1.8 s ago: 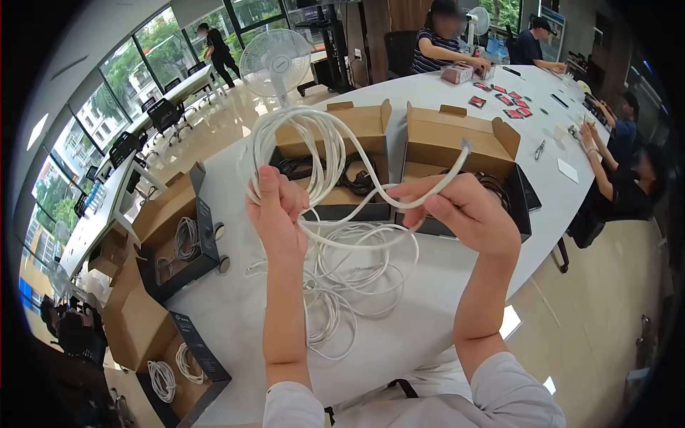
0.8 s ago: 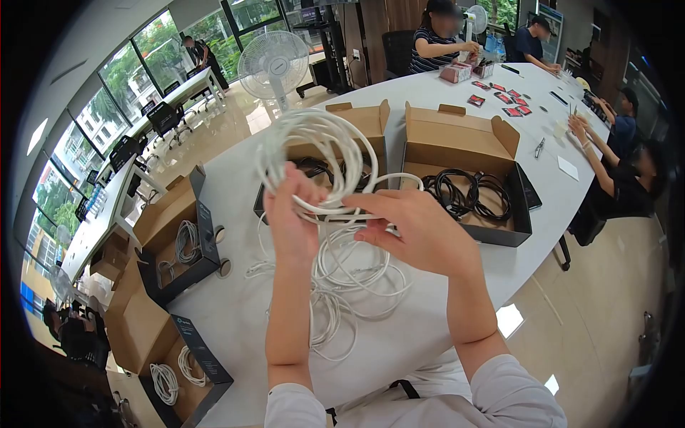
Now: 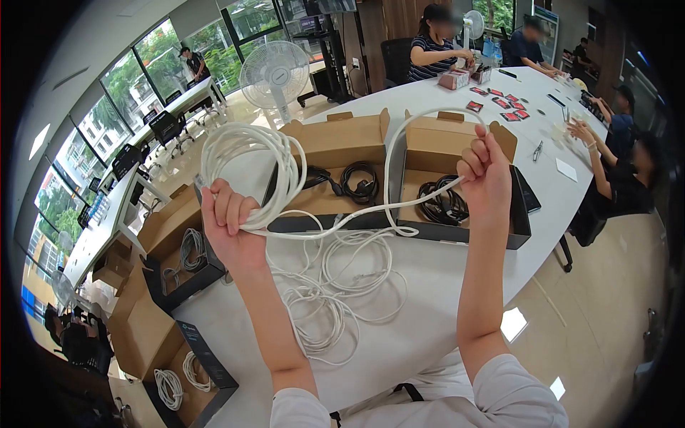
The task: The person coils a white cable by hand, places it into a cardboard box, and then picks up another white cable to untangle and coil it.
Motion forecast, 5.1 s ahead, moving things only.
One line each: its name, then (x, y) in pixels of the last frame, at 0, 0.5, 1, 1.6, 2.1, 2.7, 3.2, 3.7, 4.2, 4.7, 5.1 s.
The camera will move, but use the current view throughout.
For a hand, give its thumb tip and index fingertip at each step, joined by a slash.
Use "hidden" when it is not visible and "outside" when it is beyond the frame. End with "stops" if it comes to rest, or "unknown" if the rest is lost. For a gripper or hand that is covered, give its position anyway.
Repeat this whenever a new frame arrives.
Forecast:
coiled white ethernet cable: (254, 174) (361, 243) (361, 226) (349, 188) (359, 184) (399, 172) (387, 207) (379, 218) (352, 190) (308, 175) (309, 171)
left hand: (204, 189)/(211, 193) (331, 251)/(346, 232) (355, 220)/(371, 214) (277, 184)/(322, 198) (283, 190)/(333, 193) (361, 246)/(337, 206) (380, 238)/(378, 204) (351, 246)/(365, 230) (310, 201)/(319, 189) (264, 193)/(266, 185) (263, 212)/(290, 161)
right hand: (488, 137)/(476, 128) (454, 142)/(436, 121) (369, 242)/(355, 193) (373, 190)/(380, 151) (386, 164)/(379, 152) (426, 160)/(423, 140) (411, 205)/(400, 179) (390, 190)/(382, 169) (420, 156)/(403, 127) (380, 207)/(361, 195) (336, 229)/(336, 215)

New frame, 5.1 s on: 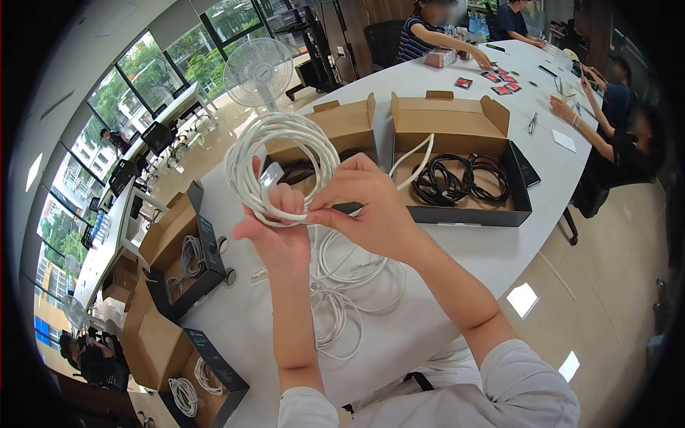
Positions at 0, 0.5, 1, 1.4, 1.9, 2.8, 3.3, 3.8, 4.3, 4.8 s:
coiled white ethernet cable: (281, 167) (273, 162) (224, 174) (258, 171) (286, 171) (295, 171) (310, 175) (317, 182) (321, 182) (345, 190)
left hand: (236, 216)/(263, 160) (264, 205)/(258, 187) (210, 218)/(201, 205) (221, 212)/(221, 199) (242, 203)/(244, 193) (266, 219)/(265, 201) (275, 216)/(282, 187) (290, 222)/(301, 187) (309, 229)/(310, 206) (321, 204)/(314, 191)
right hand: (318, 223)/(315, 209) (322, 214)/(324, 207) (349, 176)/(373, 201) (377, 139)/(369, 151) (389, 147)/(388, 137) (385, 158)/(375, 146) (382, 141)/(371, 119) (352, 172)/(342, 132) (334, 200)/(354, 119) (361, 183)/(361, 159)

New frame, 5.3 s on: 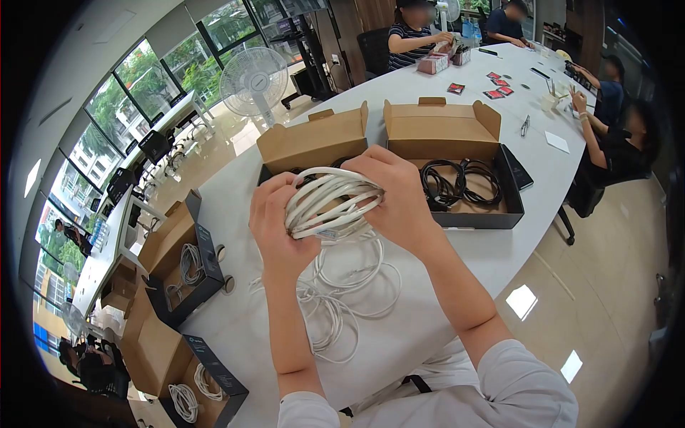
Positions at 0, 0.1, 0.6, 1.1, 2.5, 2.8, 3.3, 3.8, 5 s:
coiled white ethernet cable: (333, 203) (331, 207) (325, 214) (331, 218) (246, 181) (264, 178) (299, 163) (248, 179) (311, 176)
left hand: (317, 206)/(297, 189) (316, 206)/(294, 189) (308, 201)/(273, 191) (330, 225)/(289, 172) (225, 204)/(233, 225) (241, 196)/(249, 202) (265, 194)/(282, 204) (223, 202)/(243, 218) (294, 198)/(299, 208)
right hand: (361, 197)/(347, 171) (358, 197)/(345, 172) (348, 201)/(342, 175) (353, 208)/(347, 180) (331, 222)/(347, 211) (324, 215)/(323, 194) (320, 208)/(339, 157) (313, 221)/(301, 194) (340, 169)/(369, 150)

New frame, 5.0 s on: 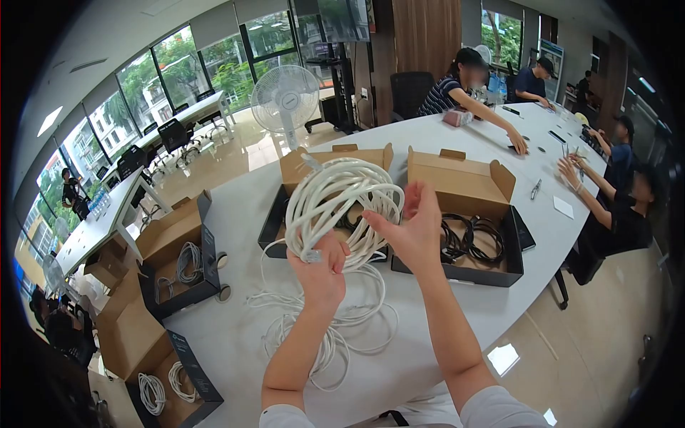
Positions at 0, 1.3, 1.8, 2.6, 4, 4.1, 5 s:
coiled white ethernet cable: (344, 212) (299, 206) (294, 210) (313, 215) (347, 219) (349, 219) (320, 213)
left hand: (325, 230)/(327, 240) (274, 210)/(275, 225) (265, 215)/(268, 240) (292, 216)/(289, 234) (331, 226)/(326, 226) (335, 224)/(328, 225) (299, 222)/(288, 226)
right hand: (371, 211)/(400, 198) (382, 220)/(399, 216) (337, 266)/(343, 258) (355, 264)/(345, 263) (363, 269)/(373, 280) (365, 270)/(375, 281) (340, 241)/(366, 250)

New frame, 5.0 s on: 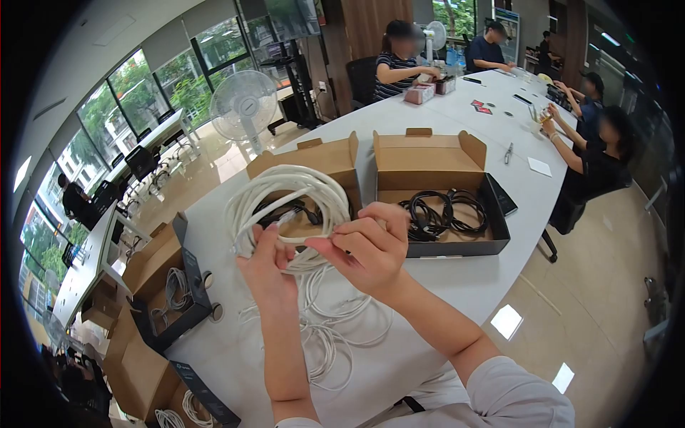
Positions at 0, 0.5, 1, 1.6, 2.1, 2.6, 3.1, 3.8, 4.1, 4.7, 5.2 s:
coiled white ethernet cable: (289, 214) (299, 225) (319, 225) (320, 223) (345, 213) (336, 221) (307, 239) (322, 237) (327, 233) (318, 238) (316, 242)
left hand: (271, 227)/(261, 233) (281, 246)/(279, 250) (282, 247)/(283, 245) (268, 231)/(269, 246) (287, 237)/(288, 247) (275, 252)/(279, 247) (248, 251)/(257, 232) (261, 261)/(275, 233) (302, 262)/(295, 238) (304, 280)/(293, 247) (301, 279)/(294, 254)
right hand: (314, 240)/(342, 244) (337, 221)/(358, 170) (350, 217)/(349, 197) (384, 194)/(349, 178) (393, 174)/(377, 169) (382, 186)/(377, 190) (390, 236)/(358, 223) (396, 254)/(349, 191) (360, 219)/(362, 183) (343, 226)/(352, 185) (348, 238)/(341, 205)

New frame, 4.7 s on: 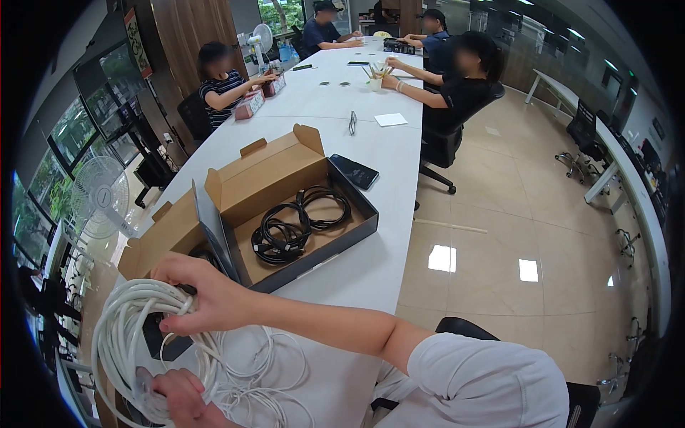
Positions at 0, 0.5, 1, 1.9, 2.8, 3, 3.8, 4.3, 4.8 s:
coiled white ethernet cable: (153, 346) (150, 353) (159, 345) (141, 353) (156, 323) (155, 306) (175, 317) (186, 402) hidden
left hand: (165, 389)/(145, 361) (157, 392)/(145, 370) (166, 366)/(145, 349) (125, 368)/(135, 367) (166, 343)/(137, 336) (176, 337)/(118, 329) outside/(139, 413) outside/(197, 426) outside
right hand: (168, 321)/(153, 278) (171, 336)/(154, 305) (174, 307)/(172, 276) (189, 380)/(145, 305) (187, 295)/(164, 260) (187, 278)/(164, 248) (191, 321)/(170, 291) (204, 398)/(169, 383) unknown

